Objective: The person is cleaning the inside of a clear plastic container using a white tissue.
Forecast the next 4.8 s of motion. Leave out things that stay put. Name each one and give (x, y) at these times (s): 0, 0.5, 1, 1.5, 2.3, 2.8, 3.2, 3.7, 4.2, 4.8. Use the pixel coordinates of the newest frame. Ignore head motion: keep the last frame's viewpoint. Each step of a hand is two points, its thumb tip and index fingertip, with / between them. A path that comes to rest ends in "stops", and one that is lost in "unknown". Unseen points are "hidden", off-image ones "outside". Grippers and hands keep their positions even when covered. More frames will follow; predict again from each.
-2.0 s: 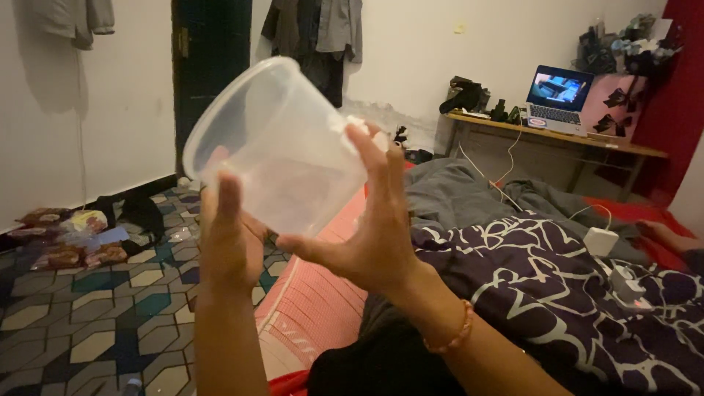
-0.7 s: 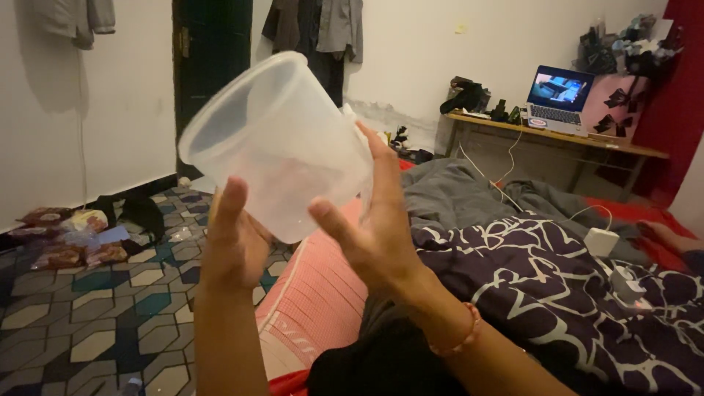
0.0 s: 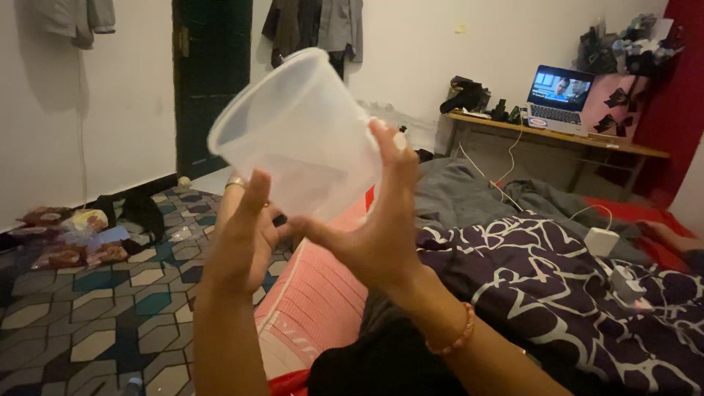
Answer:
clear plastic container: (297, 141) (276, 151) (286, 148) (283, 154) (280, 165) (325, 198) (300, 176) (330, 206) (340, 241) (322, 221)
white tissue: (382, 137) (355, 128) (368, 137) (362, 127) (398, 159) (403, 94) (375, 94) (371, 81) (302, 68) (297, 177)
left hand: (254, 171)/(271, 155) (221, 191)/(261, 149) (215, 173)/(207, 136) (215, 187)/(224, 137) (229, 180)/(234, 152) (269, 179)/(284, 172) (232, 165)/(260, 157) (263, 169)/(292, 170) (295, 179)/(324, 190) (254, 170)/(288, 171)
right hand: (294, 219)/(379, 123) (306, 218)/(350, 129) (294, 236)/(371, 123) (332, 210)/(364, 122) (431, 121)/(379, 135) (449, 60)/(395, 62) (406, 75)/(380, 58) (399, 53)/(363, 46) (318, 47)/(287, 49) (307, 174)/(287, 164)

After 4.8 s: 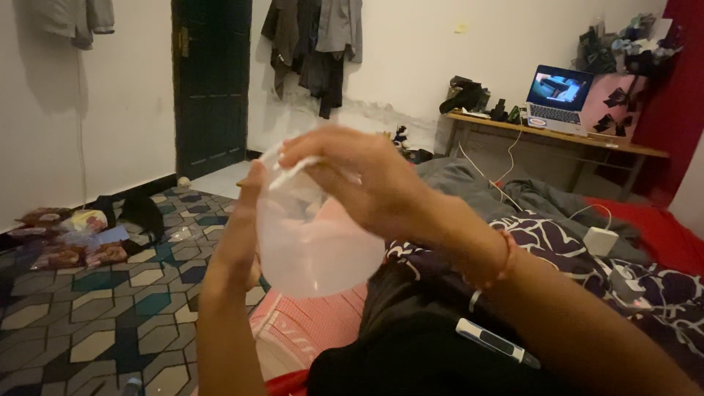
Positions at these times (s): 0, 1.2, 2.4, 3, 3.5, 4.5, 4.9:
clear plastic container: (320, 220) (301, 147) (289, 151) (310, 169) (313, 209) (322, 211) (318, 220)
white tissue: (295, 176) (371, 133) (361, 138) (384, 152) (372, 178) stops
left hand: (252, 170)/(286, 171) (235, 165)/(244, 152) (266, 169)/(233, 144) (182, 171)/(215, 152) (258, 192)/(257, 161) (272, 211)/(256, 143) (263, 194)/(269, 162)
right hand: (305, 173)/(285, 163) (309, 193)/(363, 122) (293, 224)/(362, 126) (327, 242)/(384, 139) (332, 272)/(367, 171) (364, 239)/(373, 161) (344, 267)/(374, 171)

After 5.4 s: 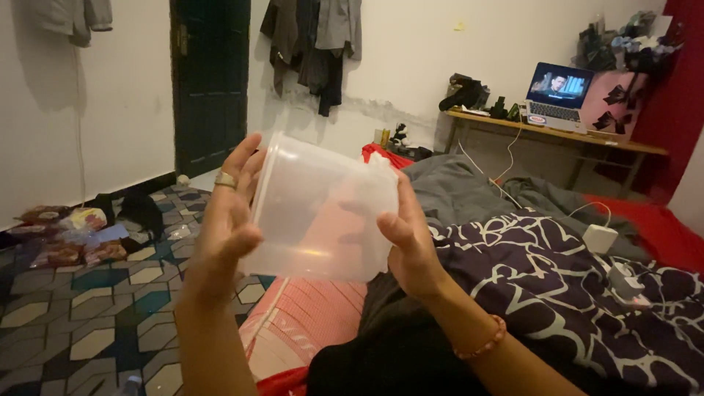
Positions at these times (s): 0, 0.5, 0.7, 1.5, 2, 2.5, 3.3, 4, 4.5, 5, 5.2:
clear plastic container: (322, 209) (341, 199) (373, 183) (356, 285) (443, 202) (469, 207) (317, 220) (319, 215) (320, 214) (324, 246) (325, 263)
white tissue: (380, 176) (403, 174) (382, 208) (326, 271) (365, 233) (384, 222) (378, 181) (386, 181) (378, 183) (405, 160) (412, 116)
left hand: (257, 223)/(253, 138) (106, 195)/(128, 199) (114, 193)/(152, 186) (136, 175)/(190, 173) (139, 176)/(189, 175) (140, 179)/(190, 177) (256, 189)/(273, 170) (243, 188)/(277, 175) (271, 207)/(258, 146) (291, 219)/(284, 173) (306, 221)/(294, 193)
right hand: (384, 218)/(374, 166) (390, 228)/(403, 160) (447, 185)/(397, 163) (459, 184)/(377, 180) (463, 177)/(370, 181) (469, 176)/(374, 185) (358, 252)/(374, 172) (348, 256)/(382, 170) (389, 209)/(371, 173) (404, 158)/(392, 148) (413, 111)/(402, 93)

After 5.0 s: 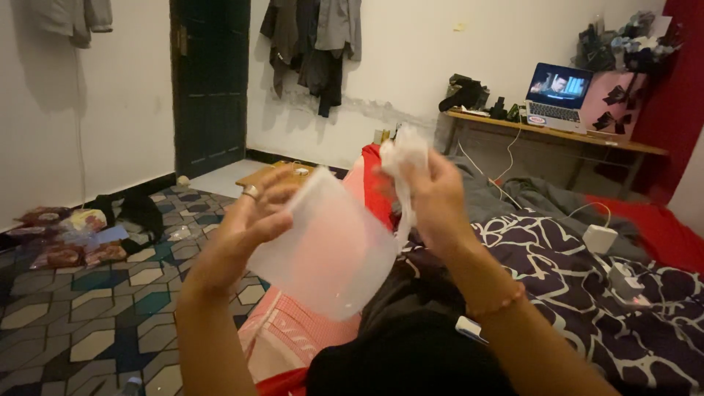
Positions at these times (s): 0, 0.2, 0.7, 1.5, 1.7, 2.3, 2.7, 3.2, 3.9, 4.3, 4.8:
clear plastic container: (323, 244) (325, 262) (311, 227) (312, 217) (319, 222) (340, 178) (311, 181) (310, 176) (322, 188) (321, 189) (326, 206)
white tissue: (404, 160) (410, 115) (367, 143) (351, 170) (350, 202) (395, 178) (378, 193) (378, 186) (390, 175) (380, 196) (394, 190)
left hand: (291, 217)/(284, 173) (305, 220)/(294, 192) (260, 186)/(284, 177) (265, 194)/(260, 158) (266, 219)/(262, 149) (267, 182)/(277, 176) (260, 183)/(249, 157) (244, 198)/(267, 155) (242, 198)/(243, 147) (244, 209)/(247, 146) (257, 220)/(252, 157)
right hand: (403, 157)/(391, 147) (412, 110)/(400, 93) (369, 141)/(359, 127) (362, 182)/(339, 173) (374, 182)/(338, 192) (370, 191)/(381, 165) (331, 228)/(365, 158) (370, 212)/(369, 165) (352, 235)/(380, 164) (381, 214)/(365, 176) (344, 252)/(385, 166)

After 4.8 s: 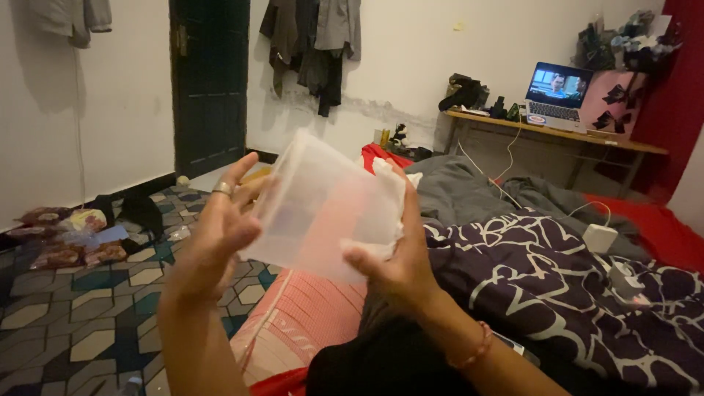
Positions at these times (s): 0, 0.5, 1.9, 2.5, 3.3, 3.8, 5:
clear plastic container: (324, 208) (315, 228) (318, 215) (313, 216) (326, 206) (327, 215) (318, 222)
white tissue: (393, 192) (377, 208) (375, 194) (383, 200) (398, 196) (387, 194) (383, 202)
left hand: (255, 223)/(251, 159) (253, 241)/(254, 169) (266, 241)/(249, 140) (262, 200)/(267, 159) (262, 189)/(271, 167) (283, 222)/(262, 157) (254, 200)/(271, 163)
right hand: (343, 255)/(384, 168) (337, 267)/(367, 178) (377, 235)/(365, 181) (349, 253)/(371, 180) (367, 227)/(382, 179) (371, 233)/(381, 180) (362, 243)/(372, 187)

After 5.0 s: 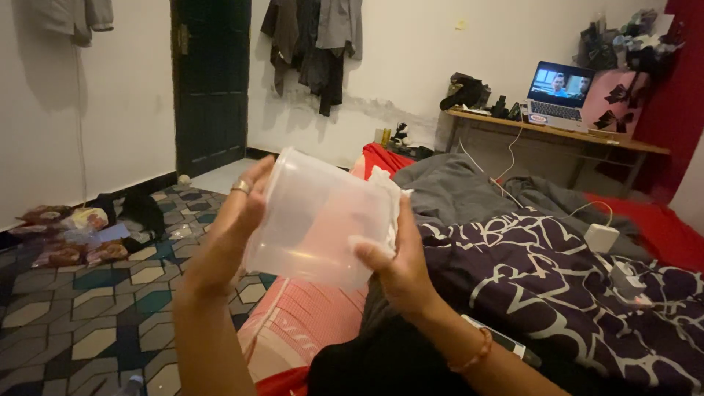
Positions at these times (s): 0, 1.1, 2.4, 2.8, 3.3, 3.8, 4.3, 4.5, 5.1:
clear plastic container: (319, 220) (329, 225) (320, 231) (324, 219) (319, 228) (324, 235) (324, 234) (321, 232) (325, 218)
white tissue: (385, 200) (389, 207) (364, 200) (390, 203) (375, 204) (371, 188) (360, 172) stops
left hand: (255, 198)/(272, 161) (268, 221)/(266, 159) (278, 254)/(266, 146) (263, 211)/(272, 163) (272, 236)/(273, 156) (294, 234)/(284, 163) (299, 231)/(286, 161) (300, 233)/(287, 160) (312, 214)/(294, 153)
right hand: (364, 242)/(374, 185) (362, 254)/(381, 177) (392, 218)/(354, 195) (366, 241)/(375, 179) (370, 231)/(369, 188) (381, 207)/(365, 186) (381, 204)/(370, 177) (361, 221)/(372, 176) (322, 263)/(372, 177)

